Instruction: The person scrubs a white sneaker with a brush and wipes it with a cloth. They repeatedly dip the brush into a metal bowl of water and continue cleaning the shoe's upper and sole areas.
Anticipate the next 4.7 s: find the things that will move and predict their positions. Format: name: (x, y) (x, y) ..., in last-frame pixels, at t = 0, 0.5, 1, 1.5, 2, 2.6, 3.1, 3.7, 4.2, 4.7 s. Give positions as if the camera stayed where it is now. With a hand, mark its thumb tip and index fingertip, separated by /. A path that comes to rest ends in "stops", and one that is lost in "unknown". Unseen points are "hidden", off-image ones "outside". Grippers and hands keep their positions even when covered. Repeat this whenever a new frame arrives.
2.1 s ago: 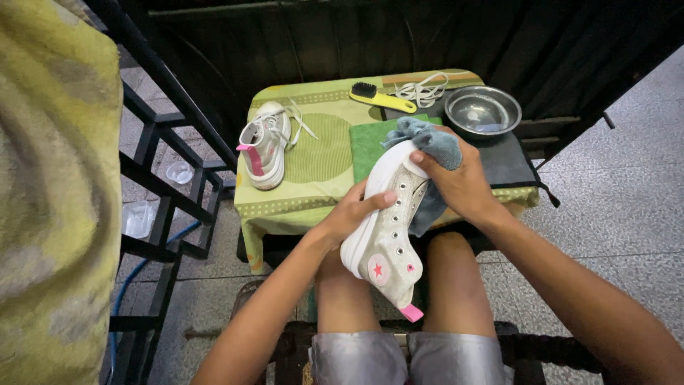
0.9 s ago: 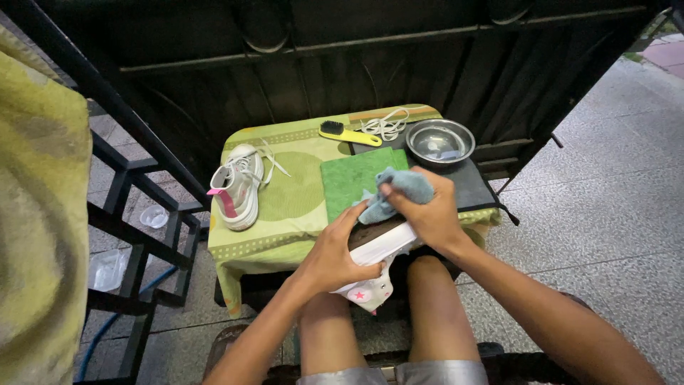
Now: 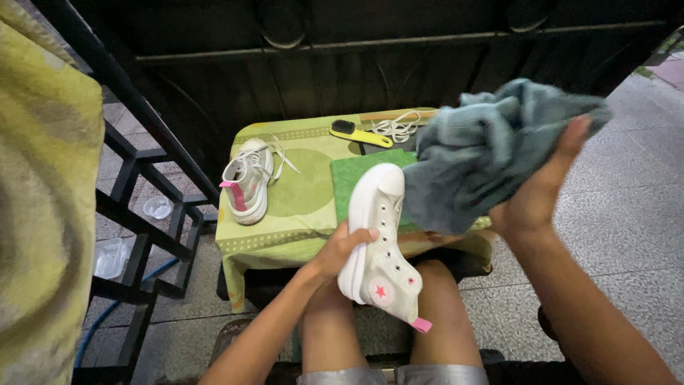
white high-top sneaker without laces: (378, 246) (371, 267) (366, 264) (366, 256) (371, 261) (372, 249) stops
blue-grey cloth: (492, 148) (394, 187) (391, 190) (404, 189) (400, 189) (407, 184) (388, 175) (396, 187) (399, 188) (399, 191)
left hand: (376, 234)/(384, 227) (381, 244)/(395, 237) (373, 227)/(385, 221) (372, 223)/(382, 220) (383, 230)/(382, 221) (372, 222)/(379, 215) (371, 215)/(383, 212) (378, 220)/(382, 220) (386, 221)/(376, 217) (383, 221)/(374, 216)
right hand: (581, 128)/(515, 91) (391, 195)/(382, 170) (376, 210)/(376, 154) (391, 188)/(382, 172) (381, 194)/(382, 173) (414, 163)/(408, 131) (384, 200)/(363, 186) (380, 199)/(370, 174) (383, 192)/(372, 172) (380, 202)/(373, 169)

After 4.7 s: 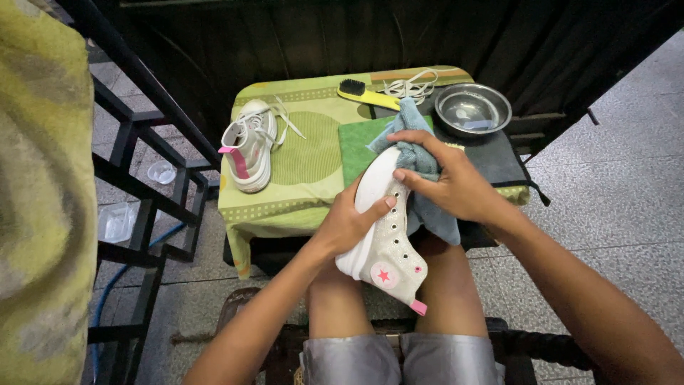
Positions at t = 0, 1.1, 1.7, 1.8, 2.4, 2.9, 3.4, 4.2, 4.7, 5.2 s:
blue-grey cloth: (419, 160) (426, 196) (419, 202) (420, 204) (426, 212) (417, 209) (417, 198) (415, 202) (418, 214) (416, 216)
left hand: (399, 194)/(389, 188) (384, 184)/(370, 145) (378, 188)/(361, 142) (380, 188)/(366, 145) (383, 185)/(373, 146) (382, 182)/(376, 146) (376, 179)/(373, 145) (380, 183)/(372, 145) stops
right hand: (397, 172)/(390, 134) (403, 159)/(409, 148) (391, 178)/(392, 162) (393, 178)/(393, 163) (394, 183)/(392, 173) (393, 177)/(396, 168) (399, 162)/(401, 155) (394, 172)/(392, 164) (385, 182)/(386, 179) (385, 181)/(387, 177)

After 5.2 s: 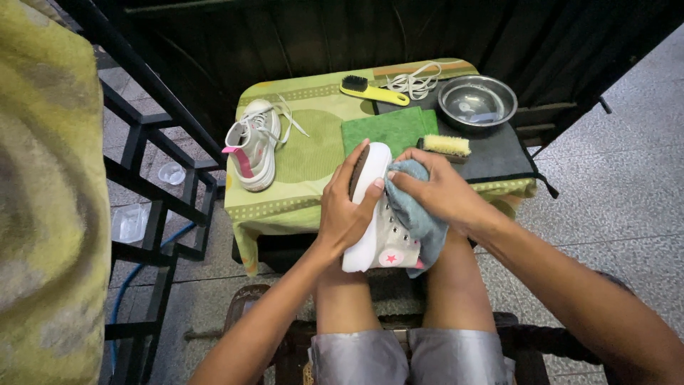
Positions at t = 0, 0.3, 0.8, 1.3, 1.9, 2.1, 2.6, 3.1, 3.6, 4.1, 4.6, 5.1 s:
white high-top sneaker without laces: (378, 219) (385, 220) (379, 219) (372, 216) (371, 221) (372, 216) (374, 220) (374, 236) (376, 242) (369, 240) (370, 240) (374, 236)
blue-grey cloth: (417, 210) (426, 202) (417, 204) (399, 196) (399, 203) (400, 198) (435, 205) (427, 186) (406, 178) stops
left hand: (381, 181)/(366, 138) (391, 188)/(375, 141) (382, 180)/(367, 138) (373, 178)/(355, 133) (370, 171)/(361, 138) (375, 178)/(361, 136) (353, 174)/(363, 137) (367, 180)/(392, 175) (373, 174)/(395, 168) (367, 171)/(387, 155) (367, 172)/(384, 155) (366, 169)/(387, 164)
right hand: (385, 175)/(387, 172) (398, 154)/(399, 151) (392, 153)/(393, 153) (387, 156)/(387, 156) (383, 165)/(385, 161) (391, 156)/(392, 156) (417, 131)/(413, 134) (412, 143)/(419, 133) (387, 171)/(388, 140) (384, 168)/(378, 142) (392, 161)/(383, 144) (393, 156)/(382, 143)

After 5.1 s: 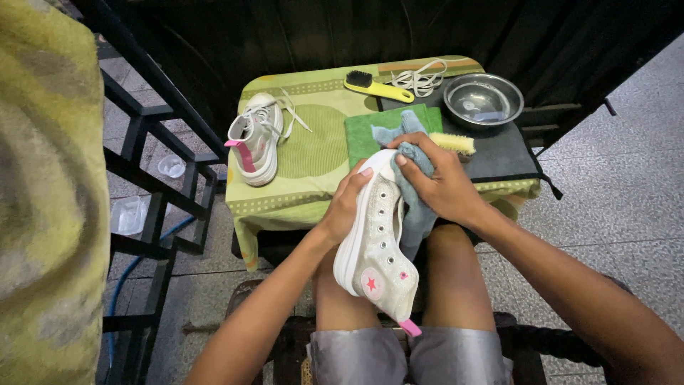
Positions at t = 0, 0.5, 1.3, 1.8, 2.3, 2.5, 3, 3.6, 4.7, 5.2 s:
white high-top sneaker without laces: (376, 235) (382, 230) (382, 227) (384, 230) (384, 230) (385, 230) (383, 228) (360, 207) (394, 134) (394, 135)
blue-grey cloth: (413, 175) (416, 170) (416, 165) (409, 174) (410, 175) (420, 171) (420, 171) (399, 91) (358, 126) (358, 126)
wooden scrub brush with pale yellow bristles: (452, 144) (452, 144) (452, 144) (452, 144) (452, 144) (452, 144) (452, 144) (452, 144) (514, 78) (478, 90)
left hand: (371, 167)/(391, 163) (373, 167)/(382, 148) (374, 165)/(378, 145) (374, 166)/(379, 149) (373, 164)/(378, 149) (378, 168)/(382, 151) (371, 163)/(380, 149) (321, 158)/(345, 148) (368, 164)/(336, 160) (381, 177)/(351, 157)
right hand: (398, 155)/(388, 141) (394, 163)/(397, 150) (403, 167)/(399, 153) (395, 179)/(387, 166) (395, 181)/(390, 167) (406, 168)/(400, 157) (405, 165)/(402, 152) (421, 37)/outside (508, 74)/(521, 53) (469, 97)/(484, 96)

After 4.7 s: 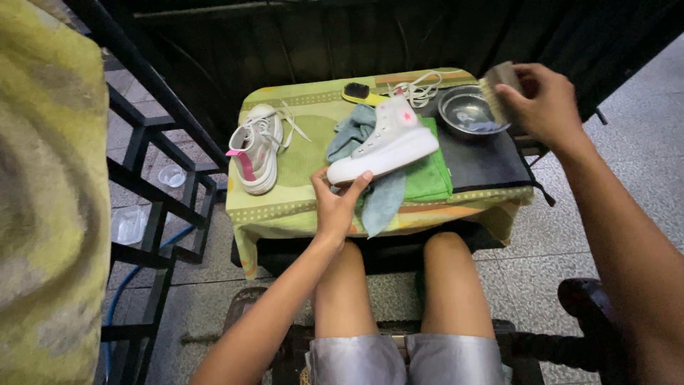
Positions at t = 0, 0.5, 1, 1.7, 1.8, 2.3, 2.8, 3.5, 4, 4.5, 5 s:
wooden scrub brush with pale yellow bristles: (501, 92) (468, 102) (534, 22) (463, 117) (434, 145) (438, 134) (413, 131) (406, 150) (422, 136) (415, 153) (400, 170)
left hand: (364, 174)/(333, 170) (376, 187)/(347, 167) (372, 194)/(348, 168) (380, 198)/(354, 177) (382, 202)/(355, 179) (387, 204)/(379, 164) (391, 190)/(370, 162) (389, 195)/(365, 166) (389, 197)/(371, 169) (393, 198)/(376, 171) (392, 199)/(376, 173)
right hand: (498, 88)/(509, 68) (462, 110)/(476, 108) (528, 38)/(549, 11) (470, 133)/(464, 102) (442, 160)/(426, 138) (420, 160)/(431, 122) (398, 163)/(415, 125) (396, 183)/(400, 144) (410, 168)/(424, 131) (406, 181)/(418, 149) (393, 199)/(403, 163)

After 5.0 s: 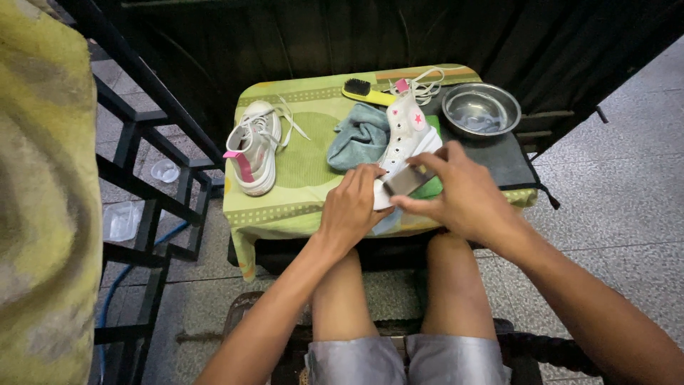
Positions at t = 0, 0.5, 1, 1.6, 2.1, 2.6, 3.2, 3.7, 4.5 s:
white high-top sneaker without laces: (404, 145) (402, 146) (397, 145) (395, 145) (396, 144) (392, 143) (388, 144) (393, 146) (394, 148)
wooden scrub brush with pale yellow bristles: (409, 179) (410, 183) (423, 160) (413, 163) (399, 181) (422, 155) (426, 145) (424, 143) (421, 150)
left hand: (396, 203)/(380, 176) (399, 204)/(374, 172) (394, 201)/(373, 170) (389, 200)/(370, 170) (387, 201)/(369, 168) (385, 195)/(365, 166) (377, 194)/(363, 162) (379, 199)/(366, 167) (379, 202)/(369, 169)
right hand: (399, 205)/(409, 167) (401, 207)/(412, 168) (405, 184)/(427, 148) (394, 190)/(414, 151) (386, 206)/(399, 166) (405, 181)/(425, 143) (410, 169)/(430, 132) (410, 165)/(427, 130) (411, 173)/(419, 133)

